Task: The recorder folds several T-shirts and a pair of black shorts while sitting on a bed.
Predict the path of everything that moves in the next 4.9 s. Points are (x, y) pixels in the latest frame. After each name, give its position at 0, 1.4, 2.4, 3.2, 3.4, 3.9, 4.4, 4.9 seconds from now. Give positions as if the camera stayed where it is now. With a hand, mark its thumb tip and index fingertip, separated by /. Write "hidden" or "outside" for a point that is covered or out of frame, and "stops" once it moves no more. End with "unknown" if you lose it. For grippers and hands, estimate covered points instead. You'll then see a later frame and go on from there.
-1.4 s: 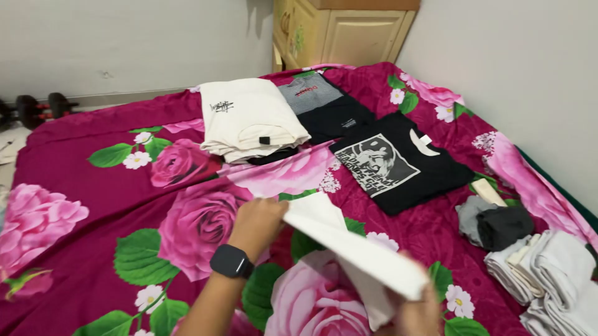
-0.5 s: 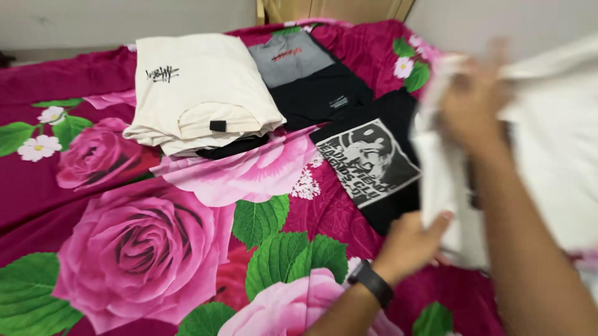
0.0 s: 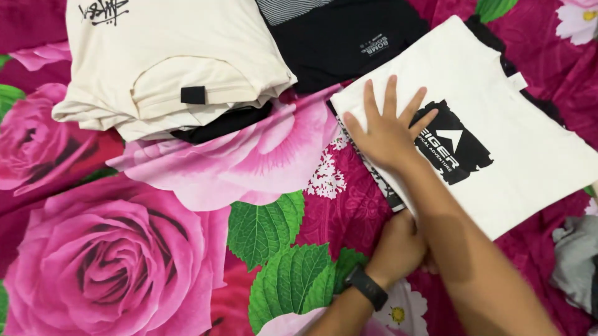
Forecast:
white Eiger T-shirt: (467, 135) (466, 152) stops
black T-shirt with grey striped panel: (341, 35) (338, 9) hidden hidden hidden hidden hidden hidden
left hand: (435, 222)/(439, 224) (232, 241)/(218, 211) outside unknown
right hand: (347, 114)/(370, 80) (322, 68)/(322, 54) unknown

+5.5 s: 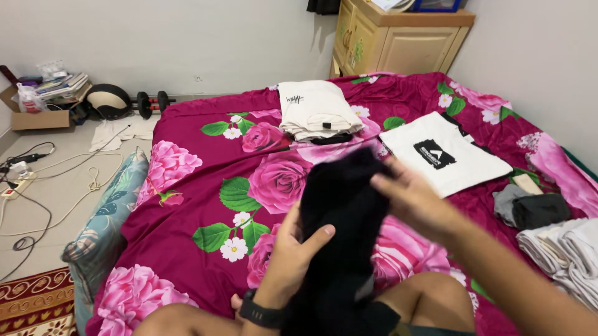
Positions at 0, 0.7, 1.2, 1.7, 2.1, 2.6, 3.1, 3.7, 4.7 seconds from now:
black T-shirt with grey striped panel: (341, 243) (385, 215) (343, 220) (329, 252) (317, 242) (316, 208) (311, 200) (316, 224) (308, 232)
left hand: (328, 229)/(325, 202) (213, 216)/(216, 206) (147, 194)/(142, 188) (156, 227)/(164, 220) (197, 205)/(199, 198) (219, 157)/(217, 155) (221, 175)/(210, 162) (229, 264)/(218, 266) (191, 277)/(180, 272)
right hand: (376, 182)/(365, 169) (567, 91)/(541, 80) unknown

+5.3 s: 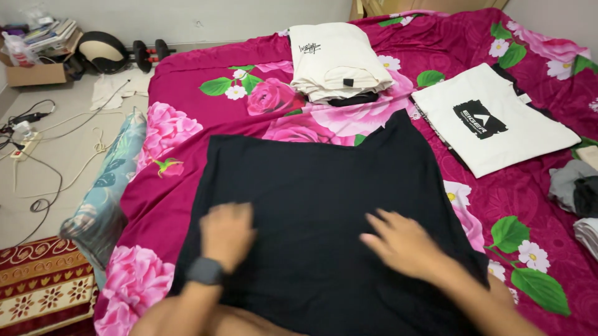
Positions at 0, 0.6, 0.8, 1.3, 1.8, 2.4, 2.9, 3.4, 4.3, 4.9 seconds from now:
black T-shirt with grey striped panel: (327, 233) (323, 234) (323, 234) (323, 234) (323, 234) (323, 234) (323, 234) (323, 234) (330, 214) (328, 198)
left hand: (251, 229)/(245, 211) (229, 201)/(222, 181) (237, 190)/(221, 173) (251, 205)/(243, 184) (326, 208)/(325, 186) (245, 175)/(221, 155) (248, 179)/(222, 164) (251, 175)/(222, 159) (358, 125)/(356, 126) (303, 171)/(306, 152)
right hand: (365, 243)/(369, 221) (396, 202)/(400, 179) (400, 199)/(415, 177) (408, 211)/(415, 189) (331, 210)/(336, 187) (388, 186)/(406, 167) (386, 182)/(401, 172) (387, 182)/(405, 167) (383, 184)/(402, 170) (382, 186)/(402, 171)

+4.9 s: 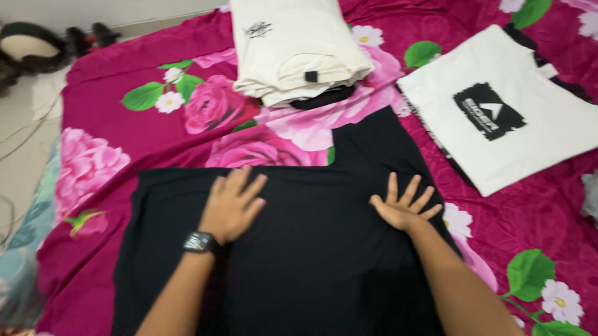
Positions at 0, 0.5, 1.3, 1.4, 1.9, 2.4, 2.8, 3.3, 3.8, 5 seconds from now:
black T-shirt with grey striped panel: (294, 252) (294, 252) (294, 252) (294, 252) (294, 252) (294, 252) (294, 252) (294, 252) (294, 252) (285, 234)
left hand: (262, 205)/(263, 178) (325, 206)/(320, 189) (343, 236)/(349, 210) (336, 210)/(338, 186) (274, 224)/(276, 196) (266, 214)/(261, 190) (187, 196)/(169, 174) (263, 199)/(247, 173) (261, 197)/(246, 171) (177, 179)/(172, 162)
right hand: (370, 198)/(394, 175) (376, 199)/(399, 175) (376, 198)/(399, 174) (376, 199)/(399, 175) (374, 201)/(396, 177) (375, 202)/(396, 178) (372, 202)/(394, 179) (371, 198)/(395, 173) (288, 224)/(289, 194) (381, 145)/(397, 123)

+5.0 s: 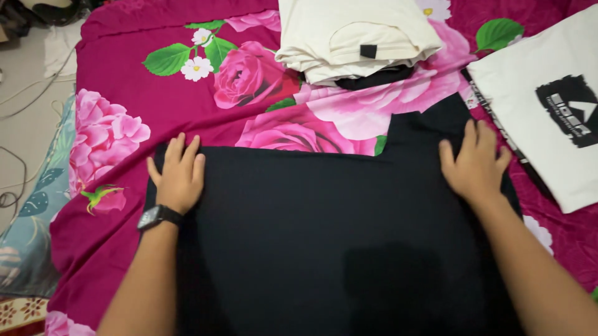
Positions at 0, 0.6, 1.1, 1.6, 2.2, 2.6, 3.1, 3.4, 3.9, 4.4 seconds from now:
black T-shirt with grey striped panel: (332, 243) (336, 284) outside outside outside outside outside outside outside outside
left hand: (204, 160)/(199, 139) (168, 173)/(165, 169) (182, 258)/(181, 236) (160, 252)/(150, 231) (164, 224)/(148, 222) (158, 202)/(150, 199) (144, 200)/(146, 195) (156, 210)/(154, 207) (149, 216)/(155, 200) (149, 222)/(155, 211)
right hand: (444, 146)/(468, 121) (509, 148)/(520, 147) (498, 254)/(523, 233) (483, 257)/(503, 241) (481, 251)/(499, 239) stops

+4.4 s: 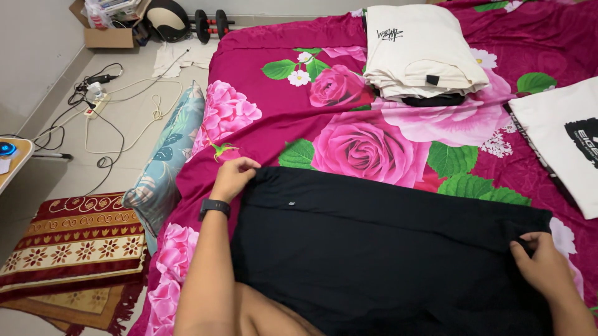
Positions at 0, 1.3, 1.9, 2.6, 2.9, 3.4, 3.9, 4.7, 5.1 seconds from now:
black T-shirt with grey striped panel: (388, 254) (396, 254) (401, 256) (398, 259) (400, 261) (398, 261) (400, 260) (399, 261) (400, 266)
left hand: (254, 173)/(259, 166) (259, 191)/(247, 180) (255, 190)/(249, 187) (254, 190)/(250, 189) (252, 191)/(249, 188) (257, 191)/(252, 186) (257, 197)/(253, 178) (261, 182)/(246, 178) (261, 179)/(243, 180)
right hand: (513, 244)/(530, 241) (535, 234)/(545, 241) (543, 239)/(548, 234) (542, 241)/(540, 236) (570, 242)/(561, 237) (572, 239)/(568, 237) (566, 241)/(560, 239) (573, 246)/(569, 242) (569, 243)/(562, 242)

